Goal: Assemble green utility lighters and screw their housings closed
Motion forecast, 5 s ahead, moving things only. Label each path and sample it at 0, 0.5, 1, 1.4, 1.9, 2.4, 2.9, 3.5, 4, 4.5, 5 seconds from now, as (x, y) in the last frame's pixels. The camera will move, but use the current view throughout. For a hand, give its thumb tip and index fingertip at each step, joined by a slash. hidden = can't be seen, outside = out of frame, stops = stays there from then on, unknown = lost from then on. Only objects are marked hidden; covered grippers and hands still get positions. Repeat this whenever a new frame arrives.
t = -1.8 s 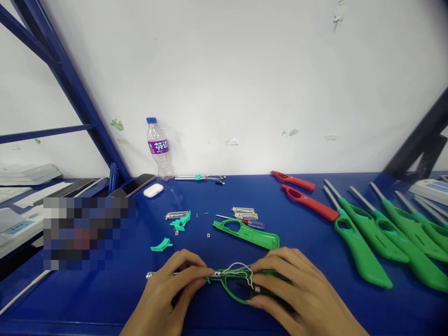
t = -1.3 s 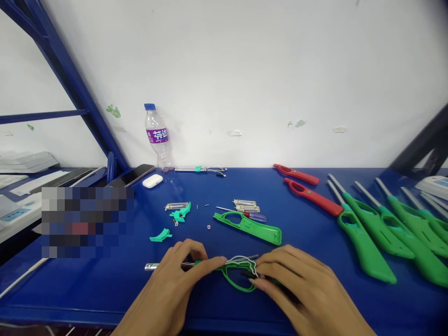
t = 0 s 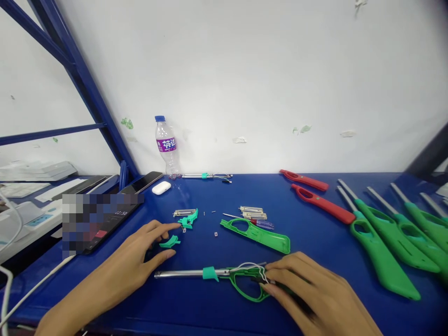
green lighter housing with metal tube and wires: (247, 281) (248, 279) (249, 280) (249, 278) (251, 280) (252, 280) (254, 281) (253, 279) (252, 278) (251, 277) (252, 273)
teal plastic trigger: (170, 242) (241, 243) (246, 263) (248, 264) (259, 260) (249, 272) (255, 276) (257, 277) (259, 277) (258, 275) (258, 273)
left hand: (175, 241)/(180, 224) (233, 246)/(245, 237) (245, 252)/(241, 252) (239, 252)/(244, 257) (238, 246)/(252, 254) (234, 264)/(248, 274) (240, 268)/(254, 274) (233, 266)/(253, 278) (234, 263)/(260, 273) (225, 263)/(256, 272) (227, 259)/(255, 269)
right hand: (271, 281)/(266, 283) (271, 279)/(265, 284) (270, 276)/(263, 281) (270, 275)/(265, 278) (270, 272)/(266, 278) (275, 277)/(267, 283) (276, 276)/(270, 281) (275, 278)/(269, 282) (280, 274)/(270, 279) (281, 284)/(268, 278) (283, 281)/(268, 277)

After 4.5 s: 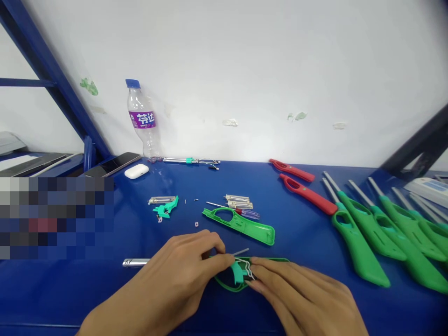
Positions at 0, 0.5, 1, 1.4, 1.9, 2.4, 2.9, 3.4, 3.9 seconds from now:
green lighter housing with metal tube and wires: (231, 273) (232, 270) (234, 273) (236, 272) (233, 274) (229, 274) (232, 276) (232, 283) (229, 280)
left hand: (202, 258)/(237, 267) (206, 254)/(236, 264) (229, 267)/(233, 276) (235, 271)/(234, 271) (223, 259)/(235, 270) (199, 268)/(217, 244) (219, 270)/(230, 266) (211, 264)/(227, 278) (215, 260)/(232, 255)
right hand: (263, 282)/(249, 274) (266, 280)/(249, 273) (265, 281)/(248, 273) (263, 277)/(252, 274) (260, 284)/(254, 286) (253, 285)/(244, 246) (239, 304)/(230, 252) (243, 300)/(235, 261) (243, 299)/(238, 251)

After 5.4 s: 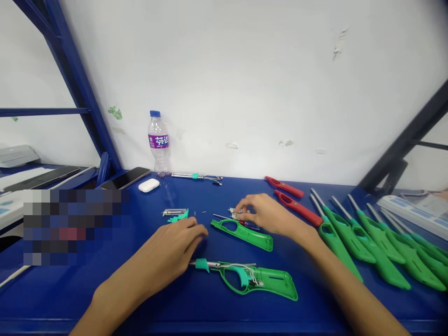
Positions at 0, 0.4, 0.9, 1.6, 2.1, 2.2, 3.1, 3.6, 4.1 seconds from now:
clear lighter fuel tank: (237, 211) (237, 212) (237, 206) (243, 192) (267, 204) (264, 199) (231, 224) (228, 233) (226, 229)
tiny square metal clip: (207, 232) (207, 232) hidden hidden hidden hidden (211, 216) (215, 225) (214, 220)
left hand: (197, 233)/(208, 236) (195, 233)/(206, 235) (197, 231)/(203, 229) (200, 230)/(198, 239) (210, 225)/(207, 225) (213, 226)/(207, 223) (206, 223)/(206, 220) (206, 220)/(218, 223) (204, 222)/(213, 223)
right hand: (237, 216)/(239, 212) (236, 218)/(236, 211) (238, 202)/(236, 202) (242, 198)/(239, 194) (265, 201)/(255, 196) (258, 206)/(251, 201) (217, 236)/(214, 227) (217, 236)/(212, 233) (218, 240)/(213, 233)

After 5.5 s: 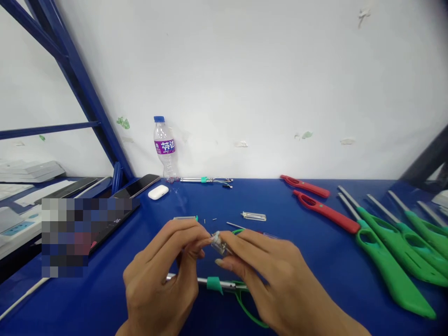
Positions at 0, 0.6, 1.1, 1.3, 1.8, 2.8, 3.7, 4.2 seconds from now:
green lighter housing with metal tube and wires: (249, 304) (249, 304) (256, 307) (255, 310) (257, 300) (253, 291) (254, 289) (259, 288)
teal plastic trigger: (266, 304) (266, 304) (265, 306) (264, 308) (262, 298) (258, 289) (258, 287) (264, 286)
clear lighter fuel tank: (221, 245) (249, 228) (285, 244) (292, 265) (290, 270) (285, 264) (279, 263) (287, 254)
left hand: (196, 237)/(209, 248) (221, 243)/(234, 240) (238, 269)/(253, 274) (238, 269)/(251, 274) (245, 285)/(256, 295) (242, 274)/(247, 285) (245, 270)/(257, 279) (251, 273)/(263, 280)
right hand: (224, 260)/(210, 248) (246, 239)/(240, 238) (266, 238)/(260, 239) (269, 264)/(265, 266) (273, 281)/(286, 294) (269, 266)/(279, 282) (267, 269)/(272, 283) (293, 263)/(267, 231)

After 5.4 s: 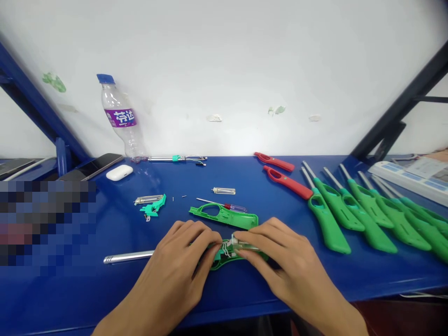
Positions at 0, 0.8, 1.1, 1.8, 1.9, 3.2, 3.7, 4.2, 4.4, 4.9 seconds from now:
green lighter housing with metal tube and wires: (220, 255) (218, 258) (218, 258) (217, 262) (217, 260) (207, 258) (207, 260) (210, 260) stops
teal plastic trigger: (220, 253) (218, 256) (217, 258) (217, 260) (217, 259) (215, 256) (215, 257) (215, 257) (214, 260) (215, 255)
clear lighter fuel tank: (244, 245) (243, 249) (242, 252) (239, 255) (239, 253) (242, 246) (242, 249) (241, 248) (241, 250) (243, 246)
left hand: (214, 241)/(223, 247) (216, 243)/(224, 250) (216, 244)/(226, 254) stops
right hand: (243, 248)/(233, 240) (241, 253)/(232, 243) (241, 255)/(231, 244) (238, 260)/(231, 249) (237, 259)/(230, 249) (240, 252)/(229, 237) (242, 255)/(232, 241) (239, 253)/(233, 244) (239, 254)/(232, 245) (240, 251)/(232, 244)

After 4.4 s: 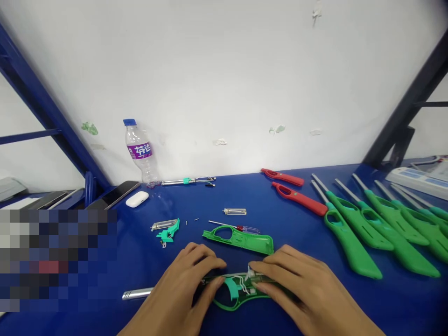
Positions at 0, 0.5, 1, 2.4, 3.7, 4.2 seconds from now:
green lighter housing with metal tube and wires: (229, 290) (229, 286) (230, 288) (232, 286) (234, 285) (237, 286)
left hand: (219, 271)/(231, 265) (220, 273)/(234, 277) (219, 270)/(234, 267) (210, 269)/(236, 274) (230, 283)/(237, 278) (233, 283)/(237, 282)

